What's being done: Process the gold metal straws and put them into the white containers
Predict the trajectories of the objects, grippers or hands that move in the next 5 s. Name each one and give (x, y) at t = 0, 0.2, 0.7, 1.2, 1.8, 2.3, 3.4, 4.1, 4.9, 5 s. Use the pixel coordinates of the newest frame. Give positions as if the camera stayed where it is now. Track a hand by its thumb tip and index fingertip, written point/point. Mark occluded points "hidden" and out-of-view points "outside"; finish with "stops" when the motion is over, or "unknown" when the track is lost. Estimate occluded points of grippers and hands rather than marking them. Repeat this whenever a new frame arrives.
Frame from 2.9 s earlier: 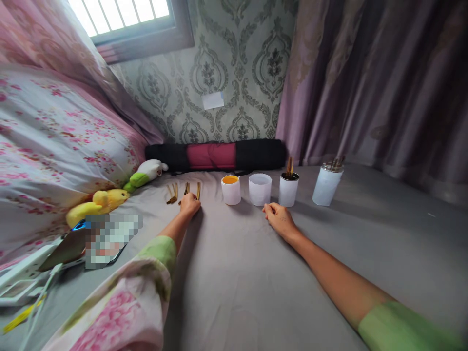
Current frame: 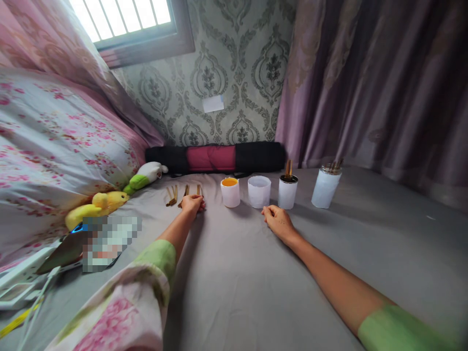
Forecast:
gold metal spoon straw: (200, 194) (203, 194) (205, 195) (206, 197) (210, 202) (212, 200) (229, 182) (252, 197) (263, 209) (263, 209)
left hand: (203, 197)/(203, 198) (205, 197)/(205, 197) (209, 202)/(209, 199) (213, 205)/(214, 202) (220, 208)/(219, 204) (222, 209)/(222, 204) (226, 213)/(231, 205) (232, 218)/(239, 212) (237, 224)/(242, 218) (237, 224)/(243, 218)
right hand: (265, 208)/(262, 215) (265, 208)/(262, 215) (265, 208)/(262, 215) (264, 208)/(262, 215) (264, 208)/(262, 215) (263, 208)/(261, 215) (262, 209)/(259, 213) (255, 213)/(253, 211) stops

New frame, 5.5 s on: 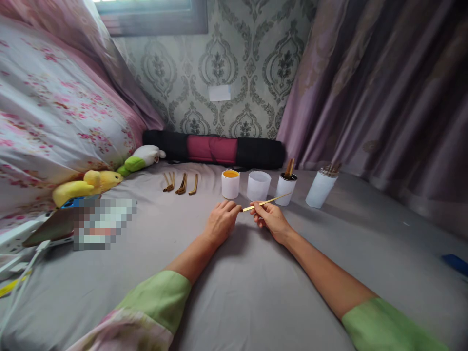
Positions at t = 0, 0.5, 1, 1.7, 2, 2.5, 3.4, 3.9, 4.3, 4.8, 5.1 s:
right hand: (254, 203)/(250, 205) (254, 204)/(251, 205) (258, 203)/(255, 205) (258, 203)/(256, 206) (259, 204)/(256, 206) (259, 205)/(256, 208) (271, 196)/(265, 203) (282, 192)/(274, 198) (286, 191)/(280, 195) (286, 192)/(282, 195) (286, 192)/(284, 195)

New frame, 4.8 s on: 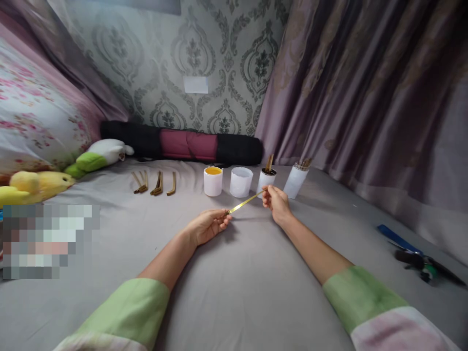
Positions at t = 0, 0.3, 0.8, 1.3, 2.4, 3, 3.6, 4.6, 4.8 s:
gold metal spoon straw: (244, 203) (244, 202) (243, 200) (240, 198) (282, 168) (291, 157) (282, 160) (272, 166) (271, 166)
left hand: (228, 213)/(231, 211) (227, 212)/(231, 211) (226, 211)/(228, 211) (223, 210)/(227, 209) (218, 208)/(221, 205) stops
right hand: (268, 185)/(264, 189) (268, 185)/(266, 189) (267, 183)/(266, 188) (266, 180)/(265, 182) (310, 154)/(307, 155) (318, 142)/(312, 145) (299, 141)/(292, 145) (279, 154)/(275, 158) (279, 156)/(274, 160)

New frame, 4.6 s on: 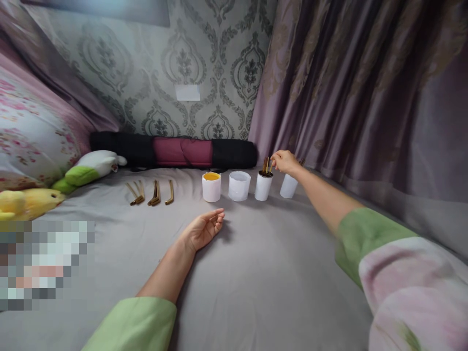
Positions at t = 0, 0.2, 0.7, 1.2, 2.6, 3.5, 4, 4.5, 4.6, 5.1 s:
right hand: (274, 157)/(270, 160) (274, 158)/(270, 162) (273, 160)/(269, 164) (272, 162)/(268, 165) (277, 159)/(274, 162) (274, 171)/(271, 179) (257, 186)/(256, 194) (249, 195)/(246, 202) stops

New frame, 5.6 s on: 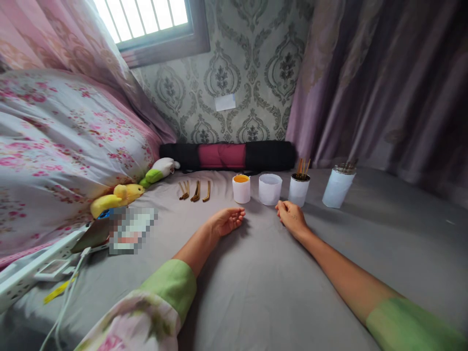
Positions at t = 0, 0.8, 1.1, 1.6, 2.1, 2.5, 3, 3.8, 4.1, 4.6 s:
left hand: (243, 211)/(244, 210) (208, 199)/(209, 199) (206, 199)/(207, 198) (206, 197)/(207, 196) (207, 198)/(209, 196) (207, 198)/(209, 197) (207, 198)/(210, 197) (210, 196)/(209, 196) stops

